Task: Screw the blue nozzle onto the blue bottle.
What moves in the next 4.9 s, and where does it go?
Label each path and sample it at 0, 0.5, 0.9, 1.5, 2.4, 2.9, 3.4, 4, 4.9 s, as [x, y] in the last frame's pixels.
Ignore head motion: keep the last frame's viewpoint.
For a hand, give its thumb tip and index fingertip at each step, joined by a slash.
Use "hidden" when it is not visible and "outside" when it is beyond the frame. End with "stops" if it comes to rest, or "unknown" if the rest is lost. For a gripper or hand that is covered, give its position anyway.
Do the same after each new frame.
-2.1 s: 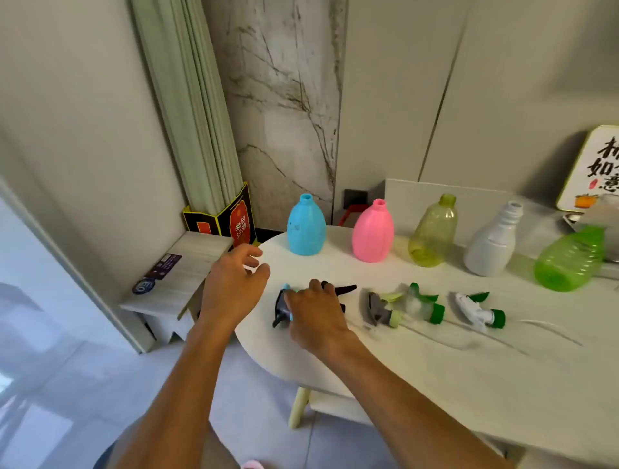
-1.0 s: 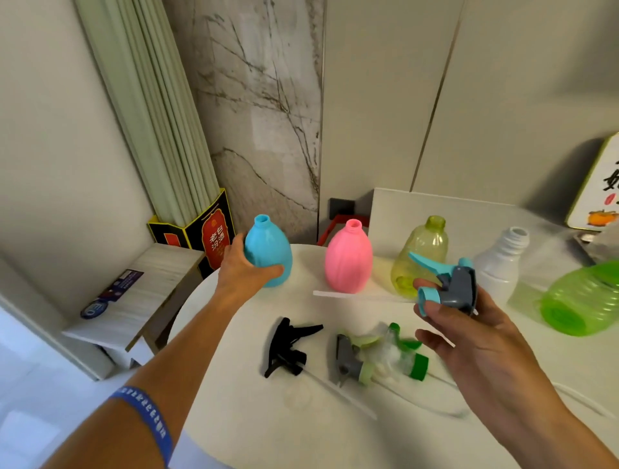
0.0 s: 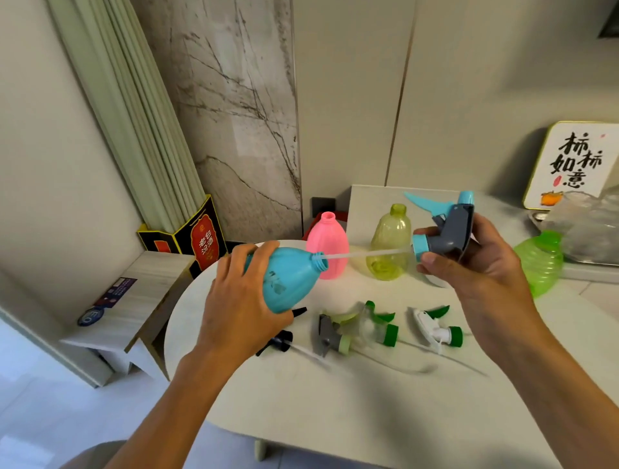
blue bottle: [288, 278] [305, 274] [334, 294] [335, 296] [326, 297] [330, 294] [341, 291] [365, 333] [365, 346]
blue and dark gray spray nozzle: [452, 229] [460, 230] [390, 256] [397, 259] [392, 288] [400, 308] [396, 246] [401, 241] [394, 251]
left hand: [291, 316]/[276, 246] [305, 312]/[289, 244] [333, 331]/[321, 258] [344, 338]/[327, 260] [325, 331]/[324, 259] [321, 327]/[325, 257] [361, 336]/[342, 263] [376, 363]/[375, 296] [377, 374]/[380, 287]
right hand: [425, 261]/[435, 213] [434, 257]/[449, 214] [376, 292]/[388, 246] [373, 282]/[408, 219] [367, 297]/[369, 279] [368, 301]/[376, 279] [412, 259]/[381, 253] [398, 275]/[376, 255] [385, 276]/[362, 263]

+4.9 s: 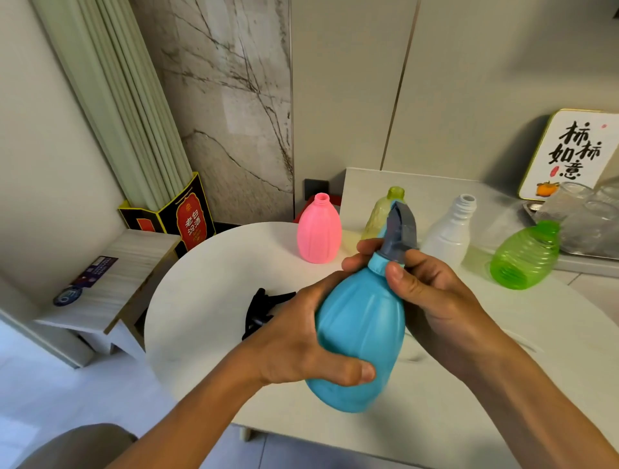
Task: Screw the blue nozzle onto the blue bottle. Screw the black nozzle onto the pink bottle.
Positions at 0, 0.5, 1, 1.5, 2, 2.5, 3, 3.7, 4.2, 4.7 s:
blue bottle: [360, 337] [350, 330] [361, 313] [267, 215] [243, 224] stops
blue and dark gray spray nozzle: [398, 234] [381, 233] [382, 229] [253, 147] [229, 175] stops
pink bottle: [319, 231] [319, 231] [319, 231] [319, 231] [319, 231] [319, 231] [319, 231] [319, 231] [317, 219] [307, 229]
black spray nozzle: [260, 309] [260, 309] [260, 309] [260, 309] [260, 309] [260, 309] [266, 321] [487, 203] [486, 197] [518, 186]
left hand: [371, 365]/[377, 273] [378, 353]/[363, 274] [390, 354]/[363, 263] [286, 232]/[248, 188] [256, 235]/[227, 202] [231, 261]/[209, 227] [251, 242]/[249, 233] [334, 245]/[283, 207] [338, 240]/[296, 214] [315, 277]/[282, 208]
right hand: [385, 262]/[359, 248] [365, 262]/[349, 253] [366, 258]/[353, 245] [359, 285]/[359, 254] [342, 305]/[337, 267] [322, 319]/[305, 298] [279, 343]/[267, 317] [471, 234]/[487, 199] [475, 233]/[486, 195] [492, 215]/[507, 182]

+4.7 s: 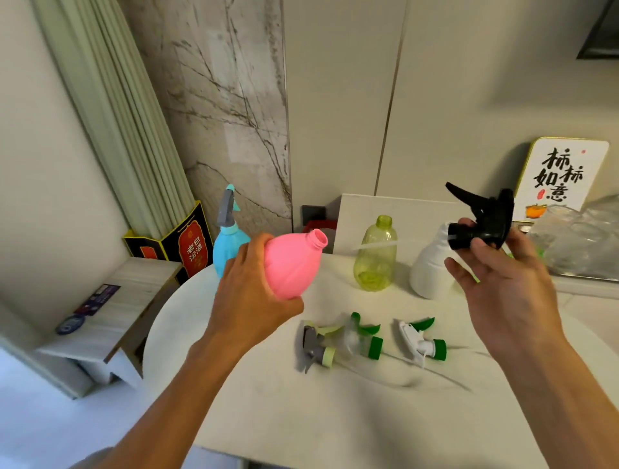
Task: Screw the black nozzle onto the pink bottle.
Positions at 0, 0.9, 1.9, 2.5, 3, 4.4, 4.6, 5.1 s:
pink bottle: [292, 263] [322, 284] [336, 302] [340, 301] [324, 295] [363, 325] [372, 335] [372, 332]
black spray nozzle: [486, 219] [450, 227] [404, 274] [408, 266] [390, 280] [401, 230] [418, 237] [413, 237]
left hand: [306, 305]/[274, 240] [329, 324]/[305, 251] [343, 346]/[325, 266] [347, 343]/[326, 264] [329, 337]/[313, 258] [373, 346]/[366, 287] [364, 346]/[382, 308] [366, 351]/[383, 311]
right hand: [468, 244]/[480, 214] [440, 255]/[452, 222] [383, 297]/[386, 254] [383, 276]/[424, 220] [404, 285]/[397, 273] [403, 266]/[387, 259] [422, 261]/[391, 250] [417, 255]/[389, 252]

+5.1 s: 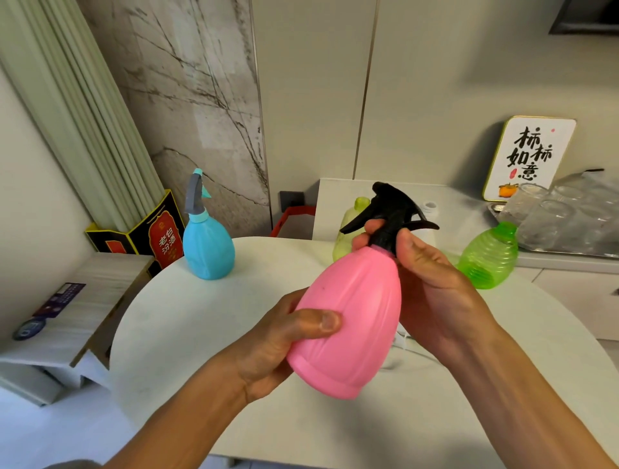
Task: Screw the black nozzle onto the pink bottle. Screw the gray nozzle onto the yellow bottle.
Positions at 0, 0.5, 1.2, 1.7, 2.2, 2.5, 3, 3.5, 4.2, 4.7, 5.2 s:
pink bottle: [349, 320] [355, 305] [281, 250] [282, 246] stops
black spray nozzle: [391, 214] [396, 212] [280, 198] stops
translucent yellow bottle: [350, 232] [350, 232] [350, 232] [350, 232] [350, 232] [350, 232] [336, 243] [287, 247] [302, 237] [305, 269] [308, 277]
gray and pale green spray nozzle: [298, 338] [298, 338] [298, 338] [298, 338] [298, 338] [298, 338] [298, 338] [298, 338] [399, 258] [535, 220] [519, 221]
left hand: [344, 339]/[362, 295] [355, 319]/[355, 268] [297, 259]/[268, 217] [289, 254]/[265, 219] [286, 280]/[254, 246] [314, 282]/[296, 230] [323, 288]/[308, 221] [294, 297]/[279, 220] [311, 284]/[286, 218] [296, 314]/[289, 248] [297, 322]/[294, 257]
right hand: [396, 235]/[367, 233] [392, 234]/[367, 233] [349, 296]/[349, 269] [347, 298]/[343, 276] [355, 268]/[364, 235] [347, 240]/[388, 196] [334, 225]/[361, 204] [318, 331]/[308, 296] [400, 278]/[405, 243] [518, 233]/[530, 216] [499, 237]/[516, 213]

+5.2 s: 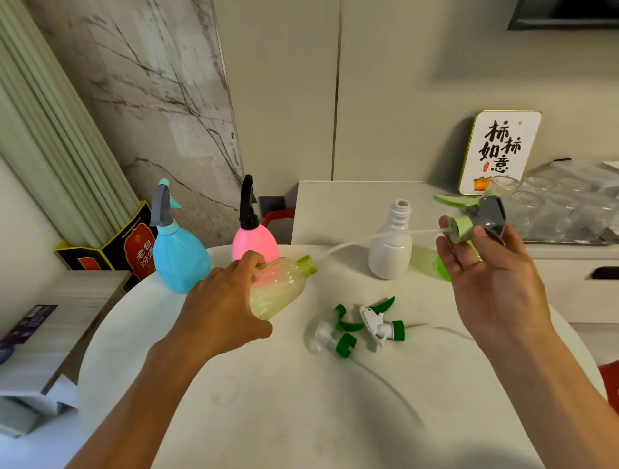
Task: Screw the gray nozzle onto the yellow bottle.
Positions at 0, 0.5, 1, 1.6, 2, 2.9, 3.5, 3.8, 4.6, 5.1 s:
translucent yellow bottle: [278, 285] [296, 288] [293, 294] [291, 299] [293, 312] [295, 305] [299, 305] [302, 307] [308, 300] [337, 359]
gray and pale green spray nozzle: [482, 217] [407, 236] [362, 256] [360, 296] [359, 304] [362, 308] [366, 311] [367, 313] [373, 257] [366, 242]
left hand: [273, 331]/[266, 265] [291, 333]/[288, 266] [286, 335]/[285, 268] [283, 341]/[287, 274] [286, 352]/[293, 284] [284, 339]/[292, 271] [283, 343]/[295, 273] [284, 342]/[297, 274] [318, 344]/[308, 276] [372, 360]/[367, 324]
right hand: [465, 232]/[481, 208] [394, 262]/[412, 232] [350, 295]/[345, 256] [339, 302]/[343, 287] [342, 321]/[334, 298] [333, 316]/[338, 274] [338, 303]/[342, 274] [335, 307]/[341, 274] [401, 248]/[357, 266] [361, 273]/[345, 264]

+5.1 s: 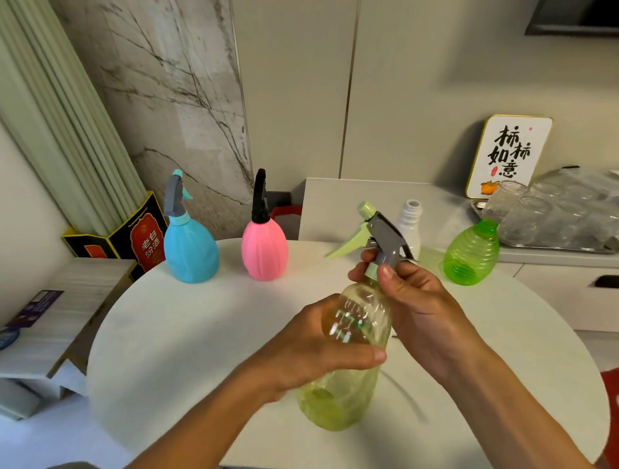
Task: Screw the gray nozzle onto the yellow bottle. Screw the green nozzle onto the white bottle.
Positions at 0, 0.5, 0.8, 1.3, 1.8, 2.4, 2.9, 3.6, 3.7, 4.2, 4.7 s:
translucent yellow bottle: [348, 353] [353, 370] [355, 369] [363, 337] [343, 253] [329, 252] [338, 247] stops
gray and pale green spray nozzle: [383, 239] [393, 239] [390, 236] [391, 237] [386, 177] [340, 191] stops
white bottle: [408, 230] [408, 230] [408, 230] [408, 230] [408, 230] [408, 230] [408, 230] [408, 241] [413, 244] [416, 292] [327, 295]
left hand: [384, 354]/[378, 319] [383, 369]/[407, 346] [376, 357]/[399, 339] [397, 350]/[374, 292] [323, 288]/[310, 262] [294, 268]/[292, 255] [306, 271]/[307, 259] [321, 286]/[326, 270] [324, 284]/[331, 269] [380, 326]/[352, 255] [328, 329]/[312, 271]
right hand: [376, 269]/[359, 260] [399, 267]/[365, 257] [398, 262]/[369, 257] [381, 256]/[366, 251] [339, 216]/[355, 205] [319, 231]/[337, 214] [358, 263]/[373, 244] [397, 234]/[408, 224] [399, 236]/[411, 223] [387, 260]/[387, 248] [338, 336]/[347, 315]

